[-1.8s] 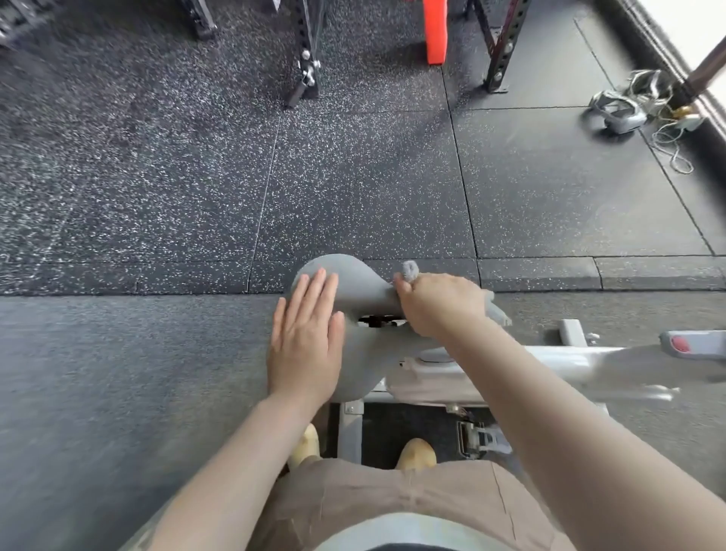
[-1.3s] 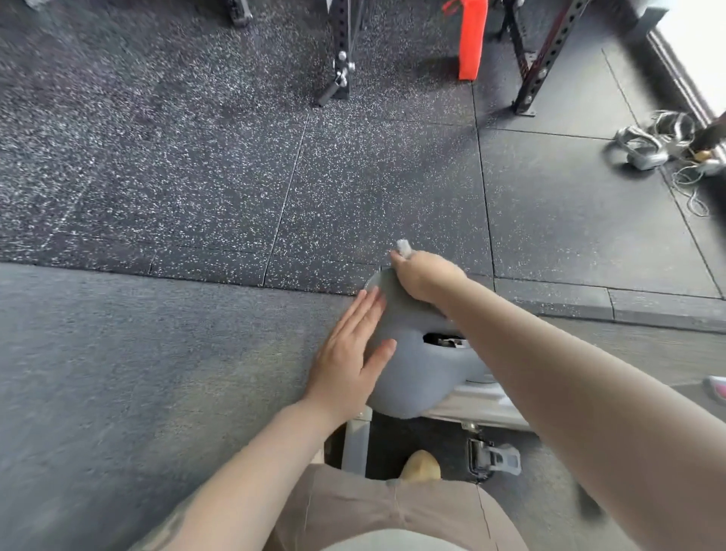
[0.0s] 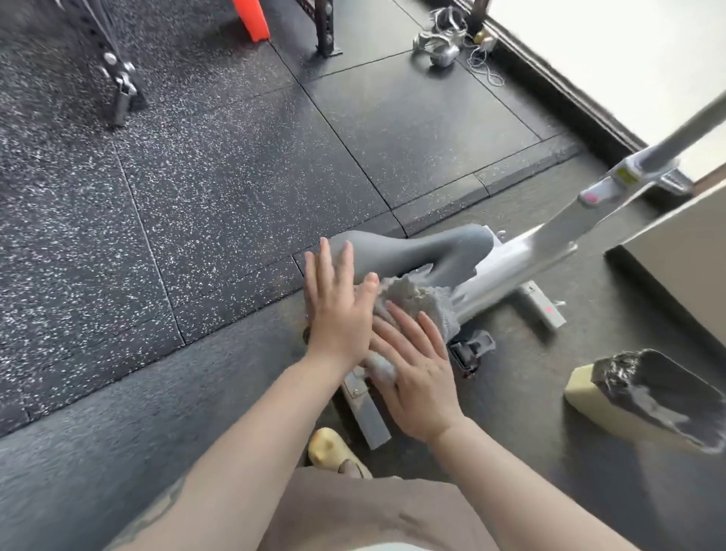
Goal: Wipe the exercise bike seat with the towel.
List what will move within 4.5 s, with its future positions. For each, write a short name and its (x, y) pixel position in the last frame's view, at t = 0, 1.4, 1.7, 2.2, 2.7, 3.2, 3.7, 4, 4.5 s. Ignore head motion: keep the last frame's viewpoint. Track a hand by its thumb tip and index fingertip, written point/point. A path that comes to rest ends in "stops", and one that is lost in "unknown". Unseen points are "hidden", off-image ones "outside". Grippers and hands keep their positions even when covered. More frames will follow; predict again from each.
gray towel: (415, 304) (420, 304) (432, 277) (406, 375) (339, 332) (415, 313) (411, 295) (425, 283) (436, 281)
left hand: (368, 274)/(348, 238) (350, 282)/(363, 245) (336, 275)/(361, 253) (335, 278)/(361, 255) (331, 280)/(361, 255) (341, 279)/(362, 253) (337, 269)/(361, 255) (363, 282)/(375, 252) (380, 278)/(376, 246)
right hand: (371, 358)/(359, 321) (360, 305)/(387, 272) (408, 289)/(431, 264) (433, 365)/(402, 334) (351, 340)/(332, 298) (377, 310)/(410, 280) (346, 291)/(383, 269) (378, 287)/(415, 255) (390, 294)/(418, 264)

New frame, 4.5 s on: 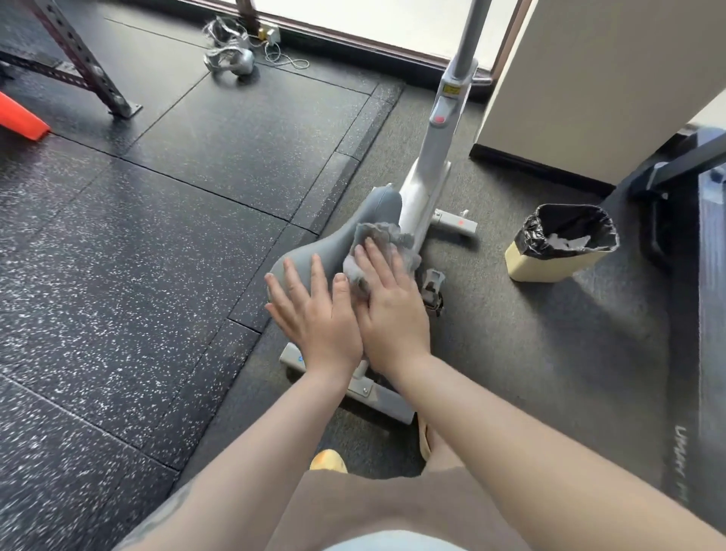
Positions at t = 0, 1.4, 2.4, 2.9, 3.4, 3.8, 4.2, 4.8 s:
gray towel: (381, 250) (321, 234) (364, 190) (400, 199) (403, 247) (399, 182) (380, 183) (381, 186)
left hand: (336, 278)/(314, 255) (352, 291)/(292, 280) (328, 251)/(318, 232) (362, 221)/(359, 201) (361, 214)/(356, 200) (365, 213)/(356, 202) (368, 206)/(357, 228) (359, 200)/(348, 232)
right hand: (353, 285)/(358, 246) (311, 238)/(327, 242) (357, 198)/(353, 199) (415, 177)/(382, 205) (409, 212)/(383, 231) (381, 215)/(374, 185) (365, 220)/(349, 201) (352, 225)/(342, 209)

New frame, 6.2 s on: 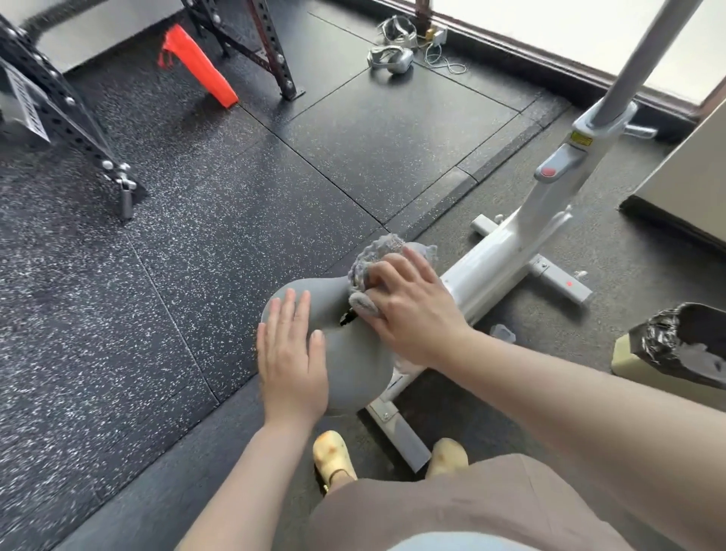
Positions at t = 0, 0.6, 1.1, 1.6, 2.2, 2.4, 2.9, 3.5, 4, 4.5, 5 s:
gray towel: (379, 264) (374, 282) (364, 289) (371, 302) (356, 297) (360, 297) (347, 320) (336, 325) (343, 305) (331, 318) (344, 322)
left hand: (314, 333)/(304, 292) (309, 333)/(306, 295) (298, 323)/(306, 290) (300, 325)/(307, 288) (301, 327)/(309, 290) (298, 327)/(308, 290) (295, 327)/(308, 289) (293, 329)/(308, 290) (297, 327)/(308, 289) (304, 308)/(324, 280) (305, 309)/(323, 281)
right hand: (363, 304)/(378, 302) (350, 317)/(357, 296) (333, 316)/(343, 280) (322, 307)/(338, 282) (327, 324)/(338, 302) (314, 324)/(333, 296) (309, 364)/(319, 328) (324, 343)/(345, 320) (346, 304)/(366, 296) (332, 322)/(351, 310) (346, 329)/(357, 317)

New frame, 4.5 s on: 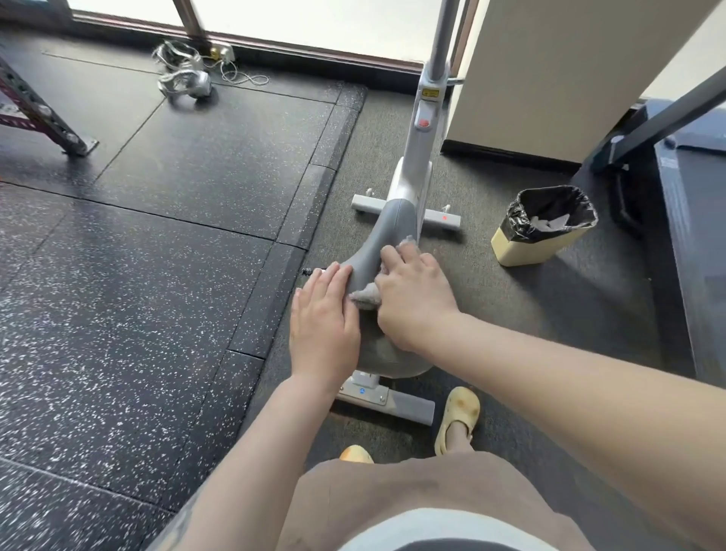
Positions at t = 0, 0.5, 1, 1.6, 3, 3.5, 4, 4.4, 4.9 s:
gray towel: (370, 293) (388, 287) (367, 284) (389, 299) (424, 275) (391, 243) (393, 299) (380, 313) (382, 319)
left hand: (346, 295)/(346, 263) (347, 296)/(346, 264) (347, 295)/(344, 264) (350, 295)/(347, 264) (413, 268)/(395, 236) (373, 283)/(345, 254) (352, 300)/(327, 270) (350, 306)/(356, 267) (348, 307)/(357, 267)
right hand: (379, 292)/(379, 279) (400, 288)/(392, 278) (379, 269)/(380, 260) (403, 315)/(391, 299) (420, 253)/(406, 269) (395, 273)/(398, 225) (420, 314)/(380, 272) (398, 339)/(384, 286) (404, 347)/(393, 294)

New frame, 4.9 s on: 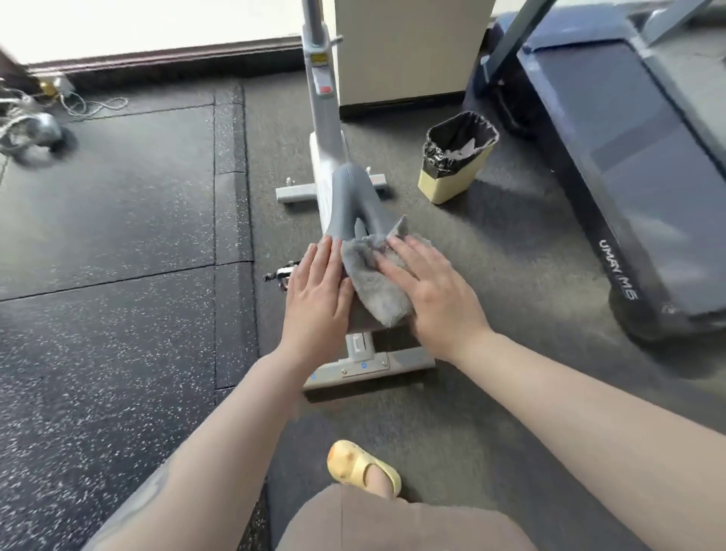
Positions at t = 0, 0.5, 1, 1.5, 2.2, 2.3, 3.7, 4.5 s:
gray towel: (381, 275) (403, 244) (389, 327) (356, 347) (389, 266) (416, 255) (334, 235) (370, 257)
left hand: (347, 277)/(337, 238) (339, 278)/(335, 235) (348, 277)/(372, 240) (353, 279)/(384, 245) (322, 279)/(353, 247) (323, 279)/(352, 246) (346, 191)/(375, 193) (352, 216)/(385, 190)
right hand: (411, 291)/(381, 249) (392, 276)/(425, 237) (358, 312)/(390, 319) (351, 319)/(330, 302) (377, 296)/(411, 251) (402, 269)/(446, 246) (304, 251)/(327, 216) (339, 261)/(387, 266)

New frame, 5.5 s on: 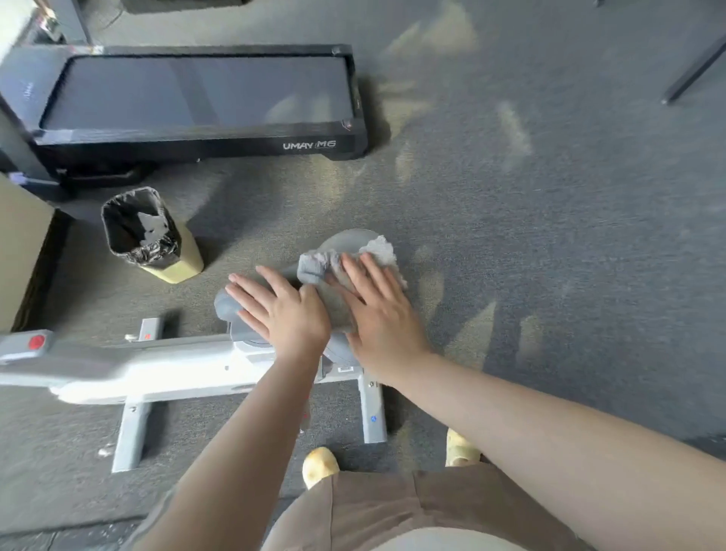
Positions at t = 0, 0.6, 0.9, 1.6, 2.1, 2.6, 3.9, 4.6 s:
gray towel: (340, 267) (350, 261) (351, 259) (321, 262) (326, 266) (319, 284) (367, 324) (347, 288)
left hand: (301, 293)/(257, 266) (331, 281)/(288, 272) (334, 283)/(289, 271) (331, 284)/(292, 272) (330, 283)/(278, 285) (311, 292)/(268, 293) (373, 343)/(352, 315) (350, 324)/(326, 353)
right hand: (349, 322)/(332, 269) (376, 267)/(343, 236) (373, 273)/(341, 236) (347, 275)/(309, 246) (357, 280)/(312, 255) (351, 283)/(304, 286) (401, 320)/(373, 348) (383, 279)/(347, 308)

